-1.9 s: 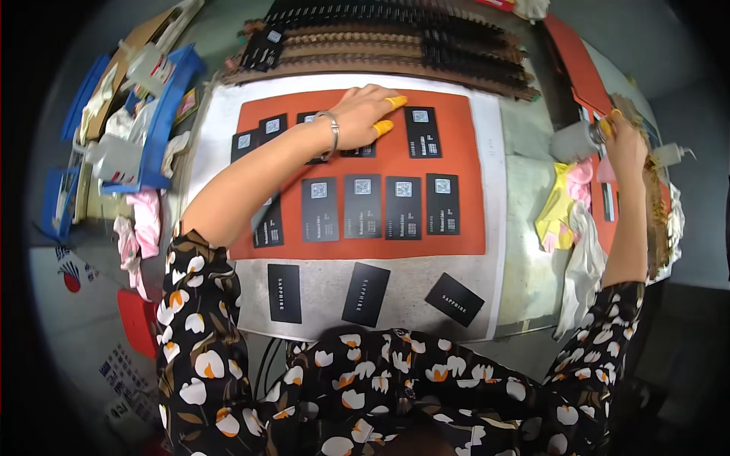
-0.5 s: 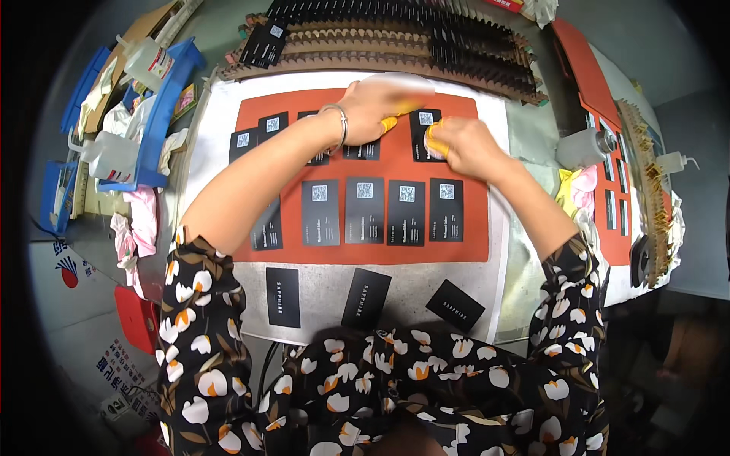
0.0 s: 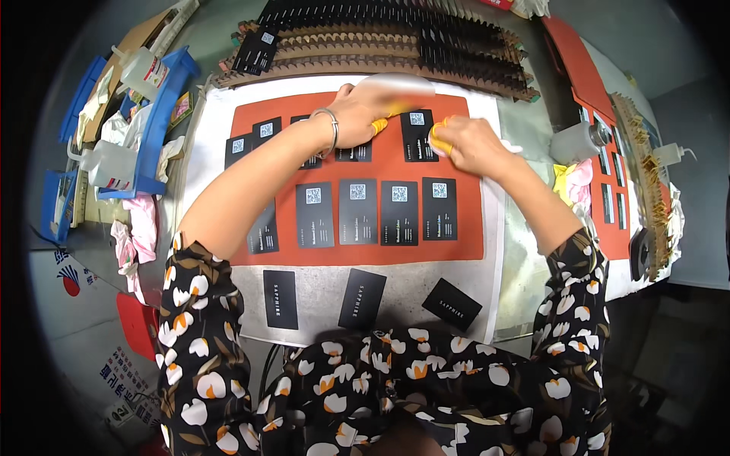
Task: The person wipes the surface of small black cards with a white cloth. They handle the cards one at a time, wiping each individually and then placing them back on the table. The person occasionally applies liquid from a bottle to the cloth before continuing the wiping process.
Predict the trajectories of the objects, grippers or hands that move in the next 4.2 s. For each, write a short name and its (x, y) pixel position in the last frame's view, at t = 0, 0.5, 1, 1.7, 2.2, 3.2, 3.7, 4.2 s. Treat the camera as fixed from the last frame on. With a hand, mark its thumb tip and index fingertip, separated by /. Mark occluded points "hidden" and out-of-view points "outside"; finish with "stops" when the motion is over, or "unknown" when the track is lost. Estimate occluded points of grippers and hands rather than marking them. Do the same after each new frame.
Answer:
pink wiping cloth: (440, 140) (414, 147) (429, 129) (412, 159) (372, 120) (313, 131) (290, 145) (252, 167)
left hand: (381, 122)/(397, 114) (376, 121)/(396, 114) (379, 120)/(399, 114) (381, 117)/(404, 105) (319, 126)/(352, 107) (252, 129)/(272, 103) (226, 152)/(238, 124) (225, 156)/(235, 128)
right hand: (443, 144)/(444, 142) (421, 151)/(416, 145) (432, 125)/(430, 121) (414, 159)/(415, 154) (373, 119)/(373, 115) (316, 129)/(311, 124) (291, 140)/(287, 135) (250, 170)/(252, 162)

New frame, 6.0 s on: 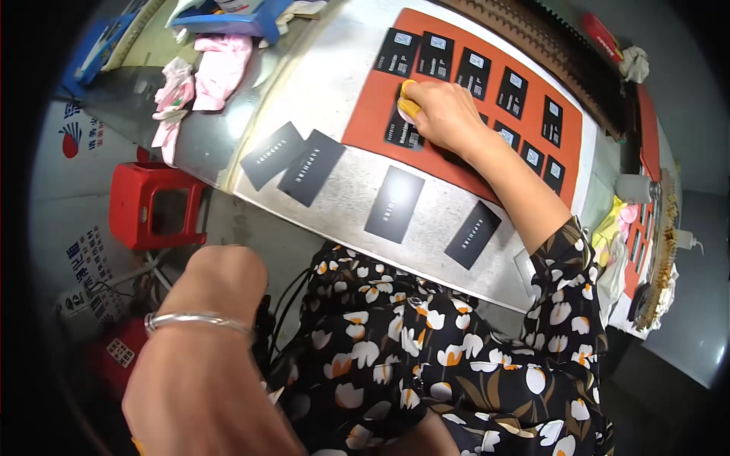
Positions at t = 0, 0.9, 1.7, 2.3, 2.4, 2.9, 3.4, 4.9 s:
pink wiping cloth: (408, 105) (466, 164) (519, 165) (557, 195) (538, 200) (533, 211) (564, 189) (547, 209)
right hand: (412, 107)/(413, 102) (452, 162)/(455, 155) (501, 161)/(504, 158) (552, 193)/(554, 188) (526, 197)/(529, 193) (519, 208)/(523, 206) (555, 184)/(556, 179) (541, 205)/(541, 204)

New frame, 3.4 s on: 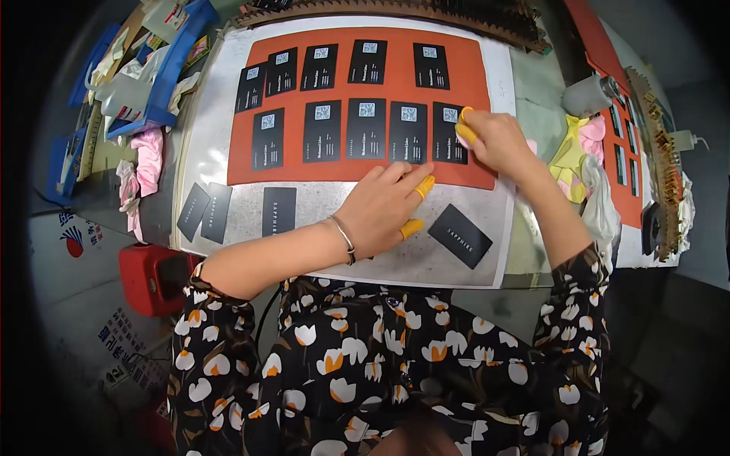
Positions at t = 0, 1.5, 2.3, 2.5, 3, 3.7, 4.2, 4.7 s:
pink wiping cloth: (469, 132) (448, 165) (468, 163) (472, 157) (625, 91) (460, 154) (448, 150) (545, 179)
left hand: (414, 224)/(426, 182) (250, 189)/(238, 141) (251, 178)/(239, 131) (251, 177)/(239, 131) (245, 180)/(237, 132) (249, 180)/(237, 133) stops
right hand: (467, 132)/(467, 125) (452, 162)/(451, 161) (465, 160)/(474, 157) (473, 156)/(480, 152) (625, 87)/(630, 82) (461, 155)/(463, 153) (445, 150)/(451, 149) (547, 153)/(552, 155)

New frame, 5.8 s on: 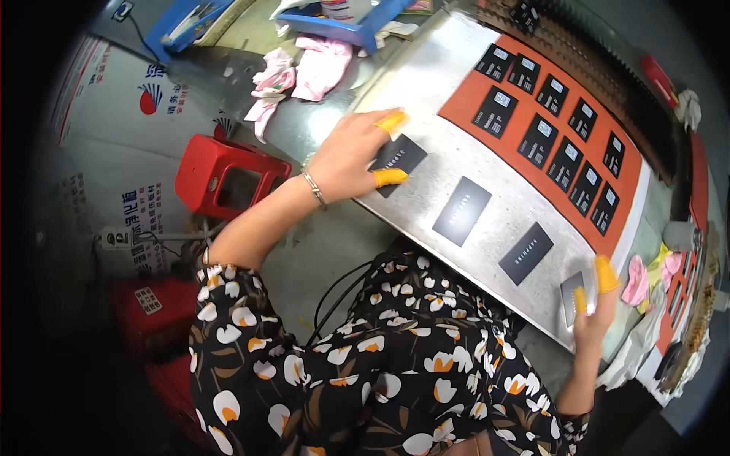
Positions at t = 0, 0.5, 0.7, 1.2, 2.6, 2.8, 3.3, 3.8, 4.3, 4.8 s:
white wiping cloth: (636, 342) (636, 342) (636, 342) (636, 342) (561, 318) (550, 312) (548, 362) (543, 371) (544, 353) (518, 151)
black SAPPHIRE card: (573, 296) (573, 296) (573, 296) (573, 293) (582, 281) stops
left hand: (398, 174)/(405, 118) (368, 156)/(350, 122) (370, 155)/(355, 121) (429, 195)/(443, 144) (575, 287)/(583, 268) (554, 266)/(557, 272) (579, 304)/(569, 330) (569, 324)/(568, 324) (567, 335)/(563, 339) (419, 73)/(422, 17)
right hand: (582, 288)/(599, 264) (522, 288)/(532, 269) (519, 292)/(531, 273) (557, 301)/(584, 289) (564, 302)/(581, 301) (550, 304)/(564, 304) (551, 343)/(560, 339) (556, 346)/(566, 349) (559, 344)/(570, 334) (527, 18)/(507, 10)

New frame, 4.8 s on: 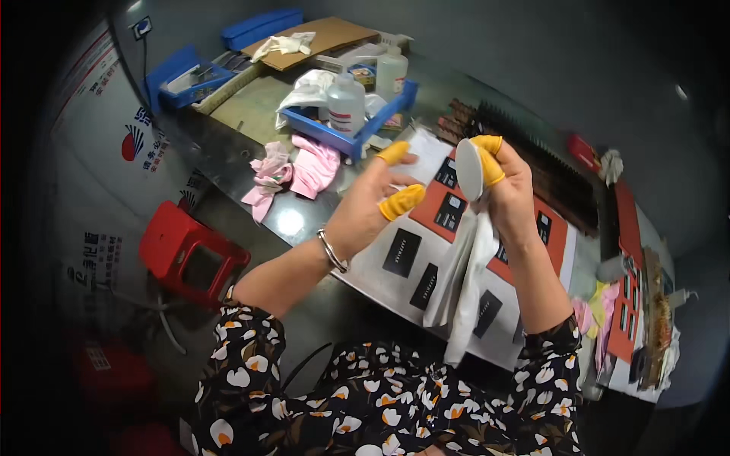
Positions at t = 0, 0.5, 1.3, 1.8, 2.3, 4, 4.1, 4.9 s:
white wiping cloth: (471, 234) (414, 130) (407, 114) (456, 140) (579, 370) (500, 370) (498, 366) (477, 341)
clear squeeze bottle with red label: (346, 105) (346, 102) (344, 105) (328, 103) (341, 113) stops
left hand: (418, 192)/(413, 150) (363, 119)/(332, 100) (355, 119)/(335, 110) (336, 121)/(325, 112) (455, 310)/(479, 285) (456, 322)/(485, 287) (458, 323)/(485, 286) (453, 325)/(475, 279)
right hand: (477, 154)/(465, 148) (394, 78)/(385, 74) (389, 60)/(380, 58) (424, 71)/(412, 73) (598, 318)/(603, 318) (495, 346)/(506, 345) (496, 342)/(507, 339) (460, 312)/(468, 309)

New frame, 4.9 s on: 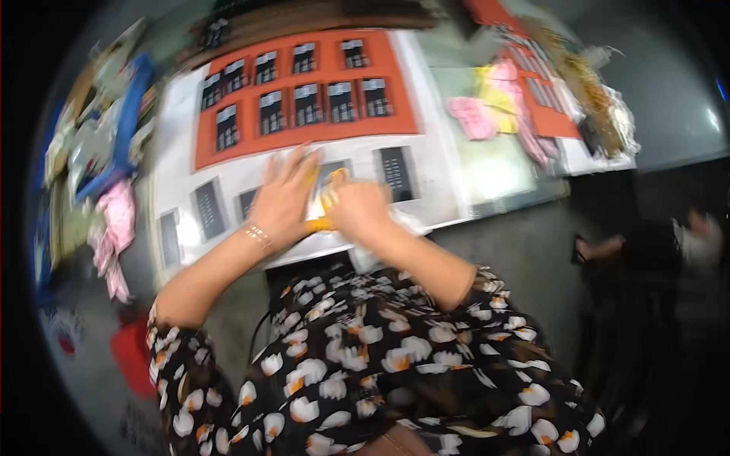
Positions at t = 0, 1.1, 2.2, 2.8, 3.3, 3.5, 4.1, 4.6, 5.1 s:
white wiping cloth: (359, 228) (506, 180) (301, 258) (266, 236) (258, 263) (250, 262) (237, 246) (223, 269) (418, 213)
left hand: (327, 227)/(309, 164) (260, 250)/(236, 195) (243, 239)/(213, 176) (228, 234)/(200, 194) (201, 256)/(180, 188) (197, 255)/(169, 204) (200, 252)/(166, 209) (180, 269)/(163, 207) (356, 201)/(361, 158)
right hand: (327, 206)/(335, 195) (488, 131)/(495, 130) (276, 241)/(288, 227) (218, 196)/(226, 183) (233, 250)/(242, 232) (221, 248)/(229, 227) (175, 212)/(184, 196) (202, 277)/(205, 263) (404, 201)/(416, 190)

